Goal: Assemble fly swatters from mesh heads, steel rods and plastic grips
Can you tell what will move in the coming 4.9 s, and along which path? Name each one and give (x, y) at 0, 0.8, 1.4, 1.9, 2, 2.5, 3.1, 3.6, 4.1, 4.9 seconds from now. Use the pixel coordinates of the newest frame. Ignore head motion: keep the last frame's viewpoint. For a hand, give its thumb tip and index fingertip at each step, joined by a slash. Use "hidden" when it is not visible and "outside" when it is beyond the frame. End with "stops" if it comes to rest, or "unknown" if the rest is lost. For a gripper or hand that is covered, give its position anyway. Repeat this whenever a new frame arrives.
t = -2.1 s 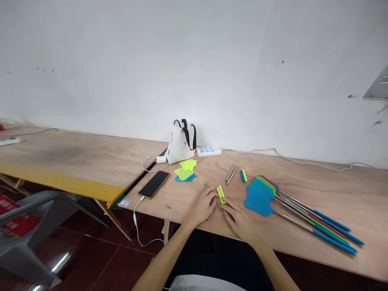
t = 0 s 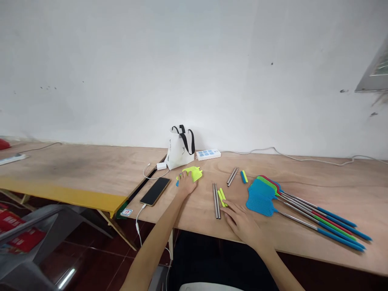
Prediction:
yellow mesh swatter head: (194, 172) (197, 170) (196, 202) (184, 198) stops
yellow mesh swatter head: (192, 174) (194, 172) (188, 196) (180, 203) stops
yellow plastic grip: (221, 198) (221, 198) (221, 198) (221, 198) (221, 198) (221, 198) (221, 198) (223, 198) (227, 197) (229, 196)
yellow plastic grip: (222, 195) (222, 195) (222, 195) (222, 195) (222, 195) (222, 195) (222, 195) (227, 194) (231, 193) (234, 193)
left hand: (196, 179)/(192, 173) (192, 179)/(197, 168) (186, 208)/(200, 198) (208, 204)/(210, 194) (208, 199)/(210, 192) (213, 208)/(224, 206) (218, 210)/(225, 206) (215, 205)/(220, 198) (213, 202)/(218, 197) (216, 203)/(216, 201)
right hand: (227, 215)/(219, 210) (227, 215)/(219, 210) (230, 213)/(222, 205) (224, 216)/(220, 200) (223, 217)/(219, 199) (226, 213)/(221, 201) (231, 211)/(224, 207) (231, 211)/(222, 202) (235, 207)/(229, 203) (236, 206)/(229, 201)

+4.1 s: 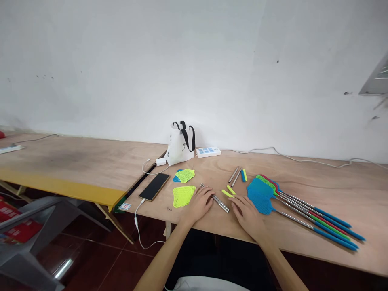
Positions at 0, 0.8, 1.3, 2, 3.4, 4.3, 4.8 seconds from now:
yellow plastic grip: (227, 194) (229, 194) (230, 193) (230, 193) (239, 194) (239, 197) (228, 200)
left hand: (212, 199)/(217, 194) (215, 200)/(215, 198) (216, 201)/(217, 199) (218, 203)/(218, 202) (216, 196)/(218, 195) (217, 198)/(220, 195) (218, 200)/(221, 198)
right hand: (234, 204)/(227, 200) (234, 204)/(228, 199) (236, 203)/(230, 197) (237, 204)/(230, 198) (241, 196)/(239, 193) (245, 195)/(244, 194) (234, 201)/(236, 204)

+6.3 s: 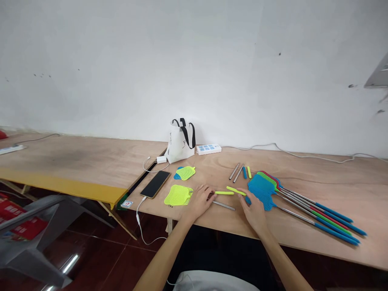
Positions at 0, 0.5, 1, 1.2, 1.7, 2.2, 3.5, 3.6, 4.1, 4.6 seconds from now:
steel rod: (218, 204) (218, 205) (219, 203) (219, 205) (219, 202) (219, 196) (218, 198) (219, 201) (218, 201) (215, 198)
yellow plastic grip: (224, 192) (226, 194) (227, 201) (227, 201) (227, 201) (227, 201) (227, 201) (227, 201) (227, 198) (225, 196)
yellow plastic grip: (236, 191) (237, 191) (237, 190) (240, 191) (244, 193) (246, 193) (231, 201) (232, 204) (230, 204) (226, 199)
left hand: (217, 195)/(216, 196) (223, 206)/(219, 198) (222, 205)/(219, 204) (223, 207)/(219, 204) (221, 202)/(217, 202) (218, 195)/(215, 198) (222, 201)/(220, 201) (222, 204)/(219, 202) (221, 203)/(218, 202) (218, 198)/(216, 198)
right hand: (239, 194)/(236, 191) (239, 195)/(237, 191) (240, 193)/(238, 190) (245, 192)/(242, 192) (250, 191)/(246, 193) (255, 192)/(249, 194) (237, 195)/(237, 201) (237, 195)/(237, 201) (235, 196)/(235, 201) (234, 198)/(232, 200)

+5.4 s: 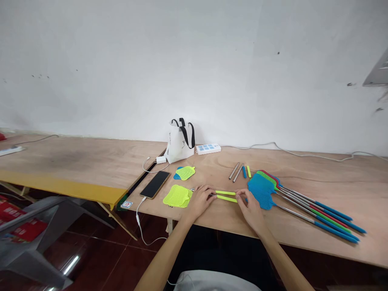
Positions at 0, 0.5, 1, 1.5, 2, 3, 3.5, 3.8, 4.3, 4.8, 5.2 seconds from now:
left hand: (217, 196)/(217, 196) (217, 196)/(219, 196) (217, 196)/(217, 195) (205, 188)/(205, 192) stops
right hand: (237, 195)/(236, 196) (235, 198)/(233, 199) (237, 203)/(230, 203) (239, 204)/(230, 204) (239, 201)/(231, 196) stops

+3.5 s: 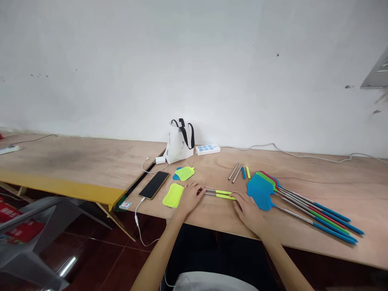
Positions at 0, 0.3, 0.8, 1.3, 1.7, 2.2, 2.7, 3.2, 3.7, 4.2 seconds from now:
left hand: (205, 189)/(204, 193) (205, 189)/(204, 193) (205, 189)/(204, 193) (205, 189)/(204, 193) (205, 189)/(204, 193) (205, 189)/(204, 193) (205, 189)/(204, 193) (205, 189)/(204, 193) (206, 189)/(205, 193) (195, 178)/(198, 183)

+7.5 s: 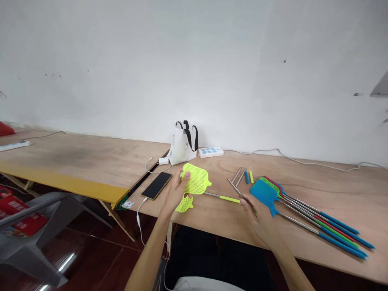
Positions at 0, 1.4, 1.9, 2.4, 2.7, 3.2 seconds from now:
yellow mesh swatter head: (195, 179) (218, 192) (221, 196) (211, 190) (211, 199) (212, 194)
steel rod: (242, 196) (270, 218) (269, 219) (248, 211) (251, 209) (252, 207)
yellow plastic grip: hidden (298, 232) (293, 231) (276, 225) (275, 215) (278, 215)
left hand: (192, 174)/(191, 173) (214, 186)/(212, 187) (218, 192)/(219, 192) (209, 184)/(210, 186) (191, 189)/(186, 190) (190, 198)/(180, 187)
right hand: (241, 201)/(237, 199) (246, 208)/(237, 207) (243, 208)/(236, 209) (240, 209)/(236, 207) (242, 209)/(238, 207) (243, 204)/(239, 202)

